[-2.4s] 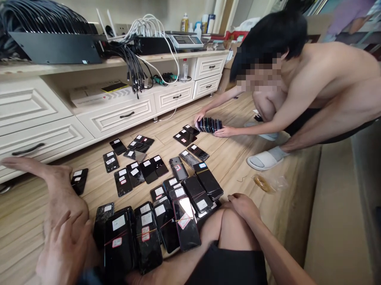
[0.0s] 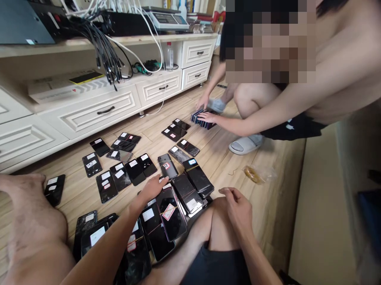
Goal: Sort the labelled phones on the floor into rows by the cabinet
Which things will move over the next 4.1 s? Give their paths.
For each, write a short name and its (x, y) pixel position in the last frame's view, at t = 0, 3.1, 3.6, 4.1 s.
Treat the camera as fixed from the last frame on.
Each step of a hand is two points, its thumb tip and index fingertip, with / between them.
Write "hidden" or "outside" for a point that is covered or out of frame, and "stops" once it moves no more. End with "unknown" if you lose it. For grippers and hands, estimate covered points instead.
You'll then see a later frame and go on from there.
cracked phone bundle with two labels: (136, 249) (118, 246) (117, 246) (117, 241)
right hand: (224, 189)/(219, 192) (125, 254)/(119, 258) (132, 244)/(118, 253) outside

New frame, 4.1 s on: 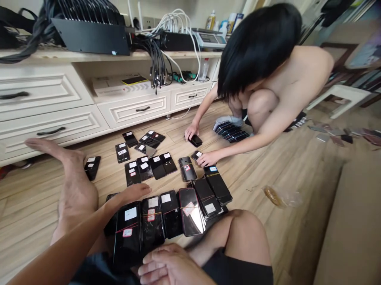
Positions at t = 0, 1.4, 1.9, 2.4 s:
rubber-banded black phone bundle: (171, 214) (181, 196) (160, 217) hidden
left hand: (152, 186)/(149, 188) (168, 182)/(176, 177) (160, 203)/(159, 197) unknown
right hand: (148, 254)/(144, 264) (197, 191)/(182, 193) (170, 244)/(168, 243) (219, 218)/(215, 223)

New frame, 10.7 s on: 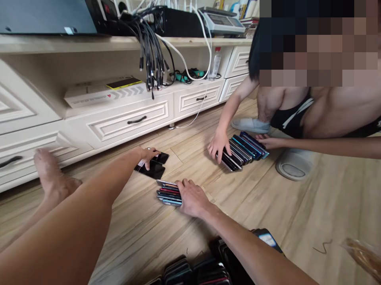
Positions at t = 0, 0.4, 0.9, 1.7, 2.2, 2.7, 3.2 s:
stack of loose labelled phones: (170, 193) (187, 193) (158, 197) (139, 215) (146, 220) (137, 214) (152, 214)
black phone with white label: hidden (148, 196) (137, 221) hidden hidden hidden hidden
black phone with red and white labels: hidden (154, 179) (143, 210) hidden hidden hidden hidden
right hand: (181, 206)/(176, 186) (197, 208)/(192, 186) (158, 203)/(157, 190) (140, 230)/(143, 196) (138, 210)/(143, 198) (146, 239)/(139, 198) (164, 186)/(161, 186)

